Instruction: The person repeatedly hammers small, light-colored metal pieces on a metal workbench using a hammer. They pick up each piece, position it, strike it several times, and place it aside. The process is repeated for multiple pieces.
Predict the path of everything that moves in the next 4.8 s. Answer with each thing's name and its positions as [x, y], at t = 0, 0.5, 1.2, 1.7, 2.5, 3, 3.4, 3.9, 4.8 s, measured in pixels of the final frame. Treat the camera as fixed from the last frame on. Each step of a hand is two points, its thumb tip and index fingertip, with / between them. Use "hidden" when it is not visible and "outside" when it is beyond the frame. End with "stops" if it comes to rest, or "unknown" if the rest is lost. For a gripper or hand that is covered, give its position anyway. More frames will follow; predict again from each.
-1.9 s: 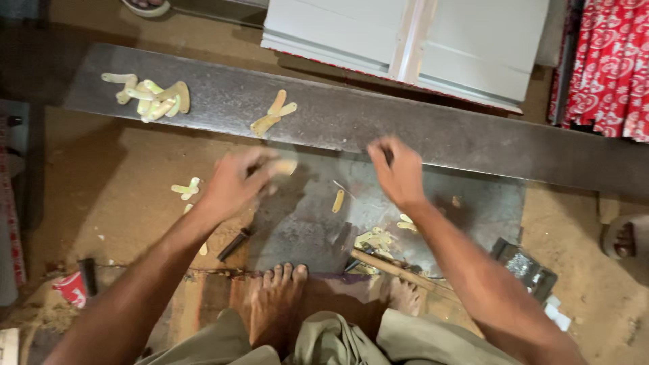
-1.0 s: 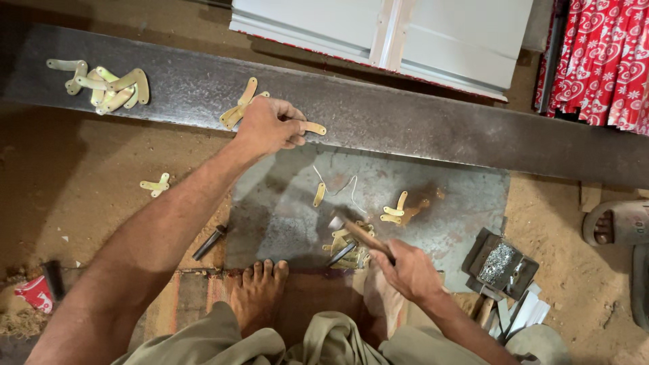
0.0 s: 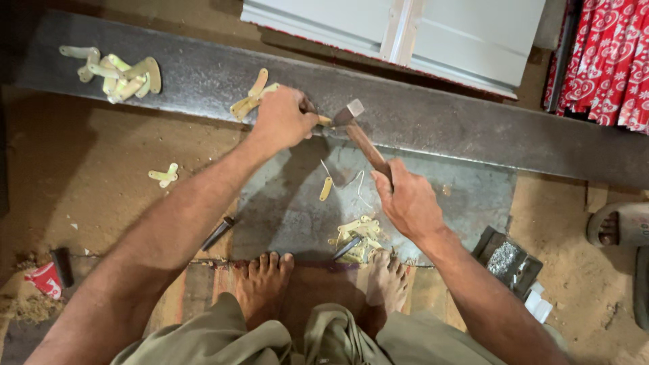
wooden-handled hammer: [373, 155] [402, 156] [412, 165] [416, 168] [419, 165] [418, 163] [414, 163] [414, 161] [368, 148]
small curved brass plate: hidden hidden hidden [310, 135] [323, 122] stops
left hand: [315, 116]/[312, 116] [230, 131]/[222, 129] [168, 205]/[157, 204] [300, 132]/[302, 128] [318, 119]/[319, 119] [321, 126]/[314, 127] [317, 127]/[316, 126] [315, 127]/[312, 128] [317, 125]/[310, 129]
right hand: [375, 176]/[389, 172] [402, 175]/[411, 176] [410, 183]/[421, 186] [412, 185]/[424, 184] [414, 185]/[424, 187] [412, 184]/[424, 185] [410, 184]/[420, 185] [409, 181]/[423, 182] [374, 170]/[389, 168]

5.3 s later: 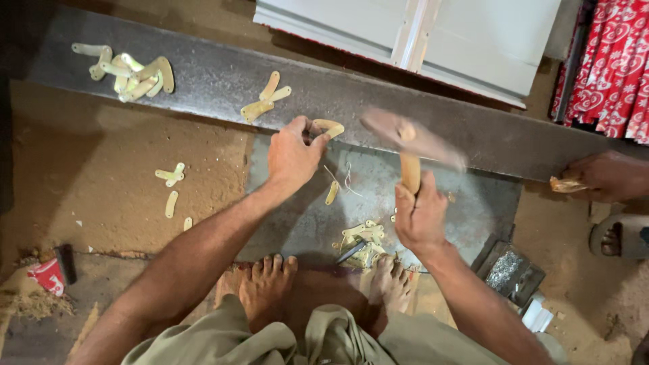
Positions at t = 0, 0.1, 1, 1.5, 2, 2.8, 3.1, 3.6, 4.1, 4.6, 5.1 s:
wooden-handled hammer: [411, 172] [383, 164] [397, 134] [392, 172] [389, 134] [398, 163] [398, 167] [369, 167] [409, 118] [381, 169] [373, 271]
small curved brass plate: [327, 124] [327, 124] [327, 124] [327, 124] [327, 124] [320, 123] [318, 130] [315, 128] [319, 129] [319, 129] [257, 98]
small curved brass plate: [333, 132] [324, 136] [331, 134] [332, 135] [332, 134] [323, 134] [327, 141] [325, 140] [327, 139] [328, 138] [264, 108]
left hand: [325, 136]/[316, 137] [324, 135]/[316, 135] [322, 139]/[312, 142] [324, 135]/[315, 140] [324, 139]/[314, 141] [314, 136]/[311, 137] [324, 150]/[323, 155] [325, 144]/[324, 157] [325, 143]/[324, 158] [326, 146]/[323, 159] [248, 114]/[245, 133]
right hand: [392, 182]/[400, 183] [385, 169]/[391, 177] [397, 142]/[411, 143] [389, 187]/[393, 189] [397, 152]/[417, 145] [396, 181]/[410, 177] [393, 184]/[407, 189] [369, 180]/[380, 181] [406, 135]/[401, 155] [381, 187]/[399, 187] [393, 252]/[388, 247]

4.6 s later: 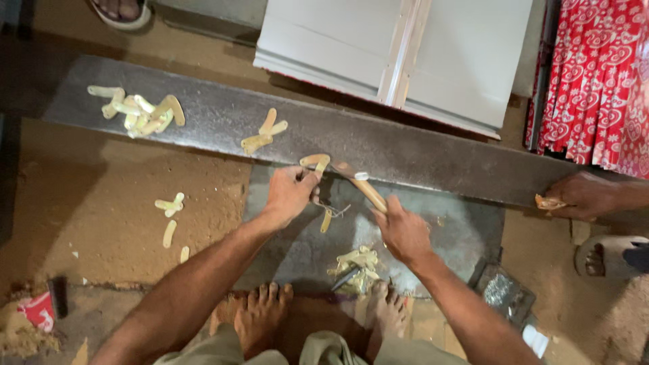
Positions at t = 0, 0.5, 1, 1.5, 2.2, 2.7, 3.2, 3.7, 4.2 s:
wooden-handled hammer: [372, 196] [369, 297] [370, 294] [370, 294] [370, 294] [370, 294] [370, 292] [374, 248] [375, 223]
small curved brass plate: [313, 159] [255, 132] hidden hidden hidden hidden hidden hidden hidden
small curved brass plate: [321, 167] [262, 141] hidden hidden hidden hidden hidden hidden hidden
small curved brass plate: [175, 205] [175, 205] [177, 193] [169, 201] [305, 145] [322, 143] [324, 151] stops
left hand: [319, 174]/[317, 187] [247, 146]/[244, 164] [177, 193]/[171, 186] [182, 208]/[177, 211] [296, 144]/[299, 139] [314, 142]/[316, 140] [314, 147]/[316, 145] [316, 149]/[316, 150] [317, 150]/[304, 142]
right hand: [373, 212]/[389, 212] [387, 277]/[382, 271] [407, 266]/[404, 266] [475, 299]/[478, 290] [381, 204]/[385, 194] [370, 169]/[375, 168] [379, 309]/[397, 310] [377, 273]/[384, 275] [379, 251]/[385, 258]

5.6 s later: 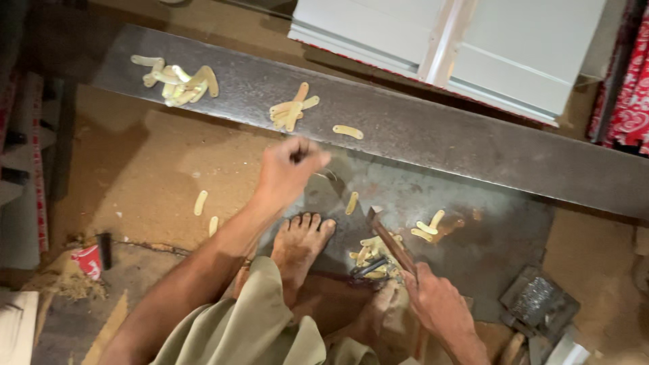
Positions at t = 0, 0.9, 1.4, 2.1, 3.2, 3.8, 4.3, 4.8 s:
wooden-handled hammer: [396, 251] [401, 257] [402, 256] [404, 177] [421, 185] [393, 160] [418, 185] [395, 152]
left hand: [325, 158]/[320, 158] [342, 139]/[341, 140] [344, 143]/[340, 146] [347, 143]/[339, 146] [347, 144]/[344, 161] stops
right hand: [406, 275]/[420, 274] [404, 277]/[418, 280] [405, 276]/[420, 277] [406, 207]/[417, 208] [416, 206]/[424, 213] [402, 172]/[423, 175] [405, 198]/[407, 197] [402, 164]/[422, 165]

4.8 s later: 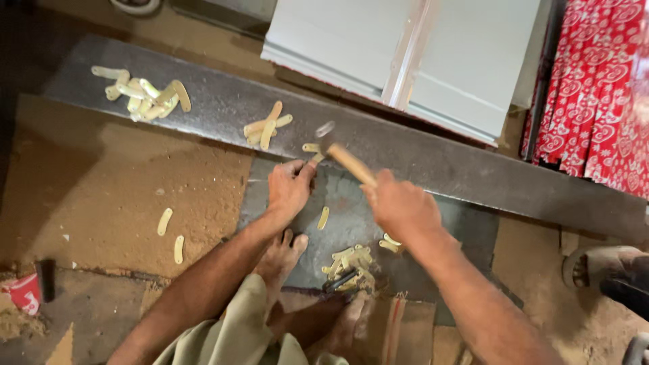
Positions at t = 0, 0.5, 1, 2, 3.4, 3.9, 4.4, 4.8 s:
wooden-handled hammer: [360, 170] [369, 172] [378, 178] [345, 313] [345, 313] [345, 313] [345, 313] [344, 307]
small curved brass plate: [164, 221] [164, 221] [164, 221] hidden hidden [322, 188] [325, 161] [327, 165]
left hand: [314, 163]/[312, 178] [314, 164]/[313, 179] [313, 163]/[313, 177] [284, 235]/[285, 233] [286, 215]/[280, 214] [320, 188]/[321, 180] [315, 165]/[319, 160] [318, 165]/[317, 161]
right hand: [367, 182]/[385, 182] [366, 192]/[384, 200] [372, 183]/[369, 198] [470, 283]/[477, 279] [341, 164]/[343, 159] [322, 215]/[324, 207] [351, 215]/[352, 206] [345, 317]/[353, 294]

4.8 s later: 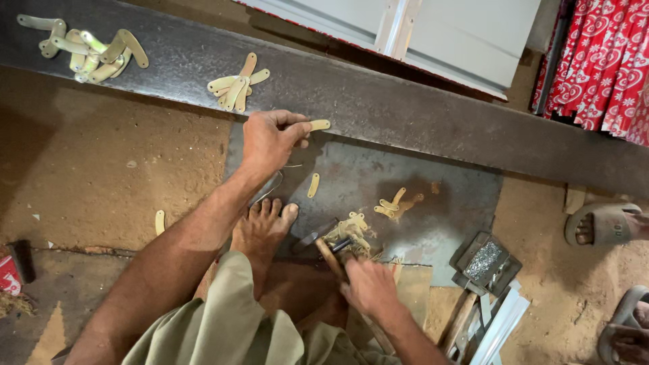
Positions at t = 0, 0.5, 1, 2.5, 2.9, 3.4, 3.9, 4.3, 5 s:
wooden-handled hammer: [342, 274] [346, 267] [358, 236] [343, 241] [344, 243] [346, 243] [345, 242] [349, 237] [359, 153]
small curved brass plate: [317, 125] [317, 125] [313, 113] [305, 112] stops
small curved brass plate: [159, 223] [159, 223] hidden [257, 162] [310, 122] stops
left hand: [307, 125]/[306, 120] [307, 123]/[306, 124] [307, 109]/[295, 99] [251, 169]/[253, 162] [302, 129]/[302, 123] [301, 129]/[300, 125] [303, 129]/[300, 127] [303, 128]/[292, 134] [306, 127]/[291, 133]
right hand: [344, 284]/[351, 261] [347, 277]/[356, 265] [366, 250]/[369, 253] [351, 257]/[359, 252] [350, 258]/[361, 256] [350, 257]/[361, 253] [350, 258]/[360, 257] [354, 252]/[357, 249] [358, 176]/[368, 172]

